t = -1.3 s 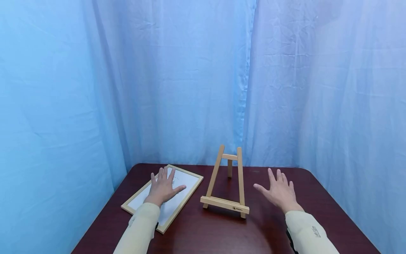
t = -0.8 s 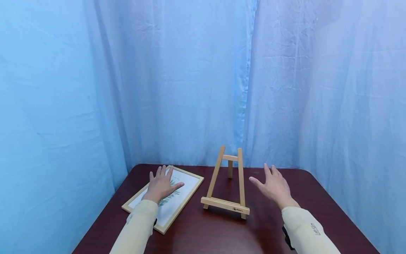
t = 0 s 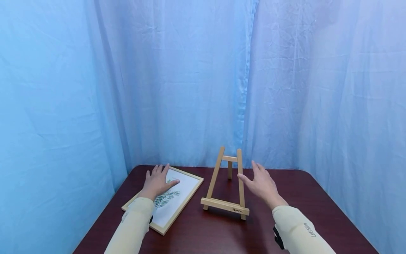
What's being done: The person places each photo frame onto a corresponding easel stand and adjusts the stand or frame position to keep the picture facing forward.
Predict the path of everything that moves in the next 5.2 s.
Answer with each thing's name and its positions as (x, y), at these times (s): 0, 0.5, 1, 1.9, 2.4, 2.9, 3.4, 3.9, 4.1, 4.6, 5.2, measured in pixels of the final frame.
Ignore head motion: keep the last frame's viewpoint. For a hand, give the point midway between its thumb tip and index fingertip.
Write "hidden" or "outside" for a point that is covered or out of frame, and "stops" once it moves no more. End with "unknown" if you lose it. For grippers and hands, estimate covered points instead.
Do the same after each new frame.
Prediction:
left hand: (177, 171) (173, 170) (169, 170) (162, 171) (158, 173) (152, 176) (146, 180) (142, 183) (141, 185) (141, 189) (143, 191)
right hand: (249, 167) (240, 166) (231, 169) (218, 179) (210, 186) (199, 194) (192, 200) (188, 205) (186, 206) (186, 209) (188, 210)

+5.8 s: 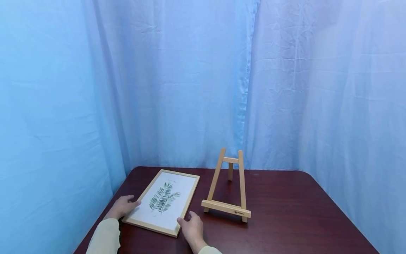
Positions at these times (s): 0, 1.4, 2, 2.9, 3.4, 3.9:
wooden photo frame with leaf print: (164, 200) (164, 200) (164, 200) (165, 197) (165, 187) (166, 177)
left hand: (141, 198) (139, 204) (139, 205) (140, 203) (140, 196) (142, 189)
right hand: (187, 213) (188, 218) (189, 218) (191, 212) (192, 204) (194, 196)

